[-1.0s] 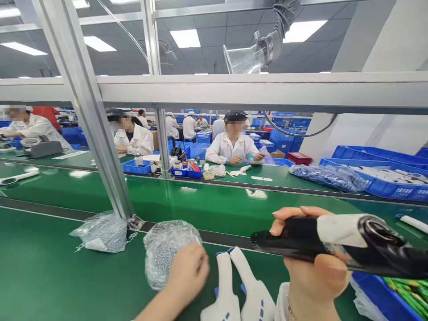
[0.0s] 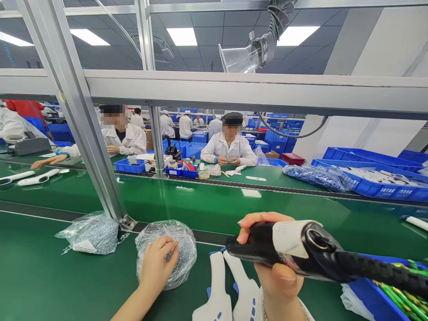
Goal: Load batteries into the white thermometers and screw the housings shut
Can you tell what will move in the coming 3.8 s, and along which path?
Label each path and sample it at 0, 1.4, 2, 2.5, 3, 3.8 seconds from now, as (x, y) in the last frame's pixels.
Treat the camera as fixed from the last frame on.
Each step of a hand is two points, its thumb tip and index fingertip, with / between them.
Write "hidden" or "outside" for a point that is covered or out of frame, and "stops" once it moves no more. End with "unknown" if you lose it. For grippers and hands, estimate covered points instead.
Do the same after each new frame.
black electric screwdriver: (288, 245) (287, 252) (282, 246) (231, 223) (224, 225) (216, 216)
white and blue thermometer: (217, 292) (217, 292) (217, 292) (220, 283) (222, 283) (224, 281)
left hand: (175, 245)/(179, 246) (208, 248)/(210, 254) (206, 245)/(209, 242) outside/(254, 313) outside/(255, 315) outside/(257, 318)
right hand: (286, 271)/(262, 222) (346, 289)/(278, 223) (317, 272)/(268, 220) (230, 222)/(227, 209) (221, 225)/(221, 212) (212, 219)/(214, 207)

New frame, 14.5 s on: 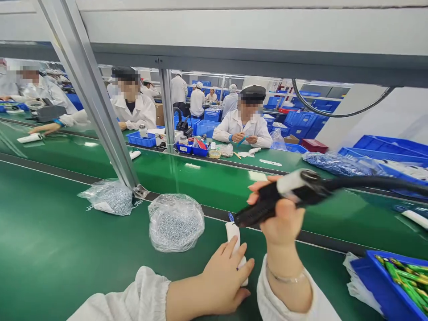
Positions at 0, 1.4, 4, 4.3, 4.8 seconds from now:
black electric screwdriver: (280, 198) (243, 190) hidden (370, 266) (307, 249)
white and blue thermometer: (236, 248) (230, 242) (256, 191) stops
left hand: (252, 295)/(254, 258) (257, 289)/(257, 259) (196, 237)/(195, 234) (180, 217)/(182, 221) (183, 216)/(184, 220)
right hand: (287, 201)/(273, 181) (240, 185)/(239, 179) unknown

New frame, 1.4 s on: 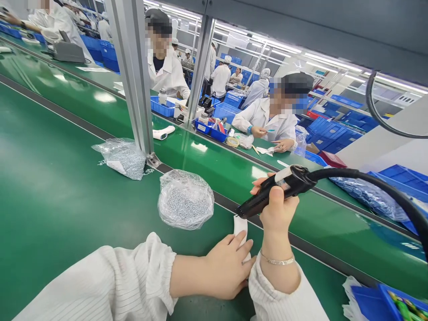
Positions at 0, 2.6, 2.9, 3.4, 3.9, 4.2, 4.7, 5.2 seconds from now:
black electric screwdriver: (274, 190) hidden hidden (408, 302) (401, 303) (401, 318) (382, 309) (386, 309)
white and blue thermometer: (241, 236) (330, 202) stops
left hand: (251, 282)/(256, 256) (198, 218)/(197, 215) (186, 196)/(187, 200) (190, 196)/(190, 199) (193, 194)/(198, 193) (211, 217)/(220, 202) (213, 220)/(223, 203) (213, 220)/(222, 204)

